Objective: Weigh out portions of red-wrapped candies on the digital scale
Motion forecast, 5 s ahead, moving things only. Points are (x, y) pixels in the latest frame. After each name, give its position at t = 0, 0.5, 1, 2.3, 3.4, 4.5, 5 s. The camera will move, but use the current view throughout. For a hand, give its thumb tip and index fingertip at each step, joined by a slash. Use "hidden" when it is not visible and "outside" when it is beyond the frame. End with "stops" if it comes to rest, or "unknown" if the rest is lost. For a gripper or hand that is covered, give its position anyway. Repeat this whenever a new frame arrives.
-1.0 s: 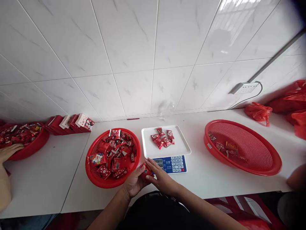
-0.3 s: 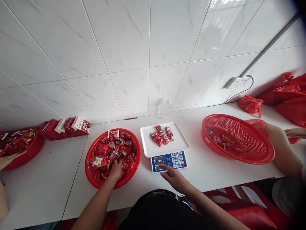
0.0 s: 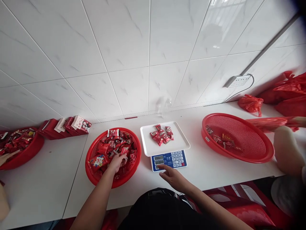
flat red candy packet: (124, 151) (124, 149) (102, 148) stops
left hand: (127, 154)/(126, 155) (125, 151)/(126, 150) (131, 156)/(127, 150) (127, 156)/(128, 149) unknown
right hand: (159, 172)/(156, 166) (160, 172)/(156, 166) (161, 174)/(157, 168) (160, 175)/(155, 169) (163, 179)/(158, 171) (183, 159)/(179, 157) (180, 159)/(174, 154)

